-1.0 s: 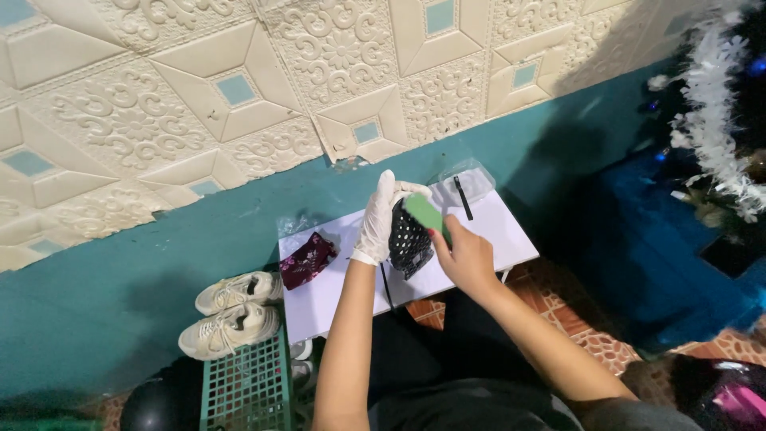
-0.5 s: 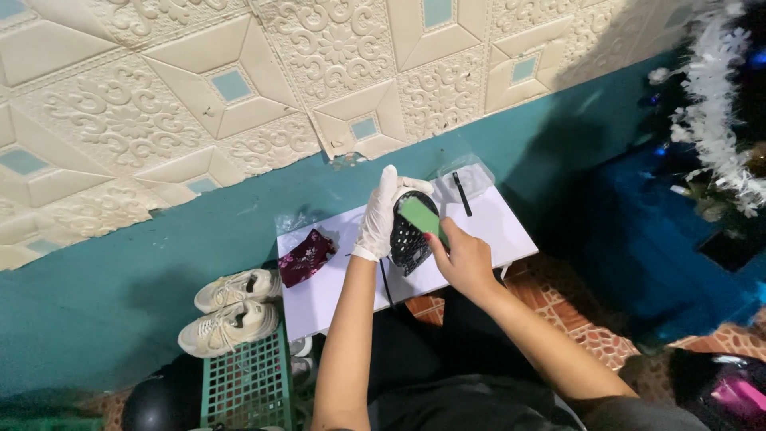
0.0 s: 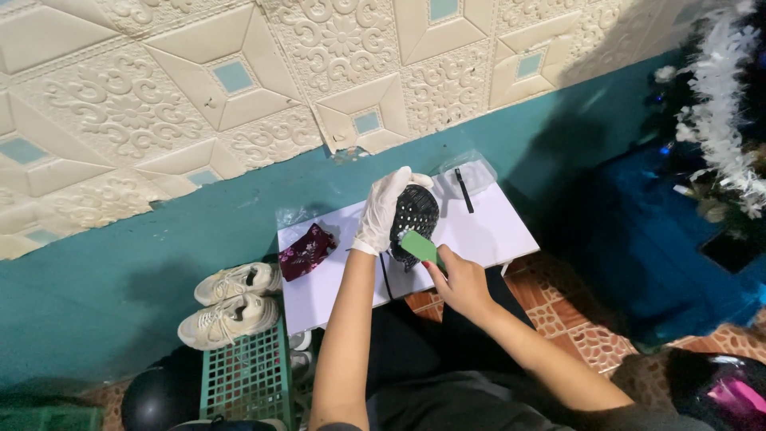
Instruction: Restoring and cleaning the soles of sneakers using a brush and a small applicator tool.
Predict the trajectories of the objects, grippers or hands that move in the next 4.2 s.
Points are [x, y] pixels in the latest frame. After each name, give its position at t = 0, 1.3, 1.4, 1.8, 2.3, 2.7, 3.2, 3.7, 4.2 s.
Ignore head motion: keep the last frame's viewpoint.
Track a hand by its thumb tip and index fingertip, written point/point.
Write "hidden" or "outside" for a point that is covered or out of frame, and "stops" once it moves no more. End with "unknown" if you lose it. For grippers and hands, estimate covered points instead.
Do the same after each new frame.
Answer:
black perforated shoe: [414, 221] [409, 209] [412, 205] [416, 206] [411, 214] [416, 211] [423, 210] [426, 210] [429, 210]
green scrub brush: [423, 249] [420, 229] [421, 249] [423, 237] [435, 214] [413, 239] [420, 257] [425, 244] [428, 254]
left hand: [406, 161]/[425, 170] [415, 140]/[399, 148] [416, 136]/[401, 145] [426, 137]/[406, 145] [416, 142]/[400, 148] [421, 146]/[405, 151] [430, 146]/[411, 153] [432, 152]/[415, 161] [434, 153]/[416, 160]
right hand: [426, 264]/[438, 263] [435, 252]/[427, 218] [434, 275]/[426, 242] [439, 262]/[430, 231] [444, 239]/[442, 205] [429, 261]/[418, 231] [437, 279]/[425, 250] [437, 259]/[426, 233] [441, 269]/[428, 246]

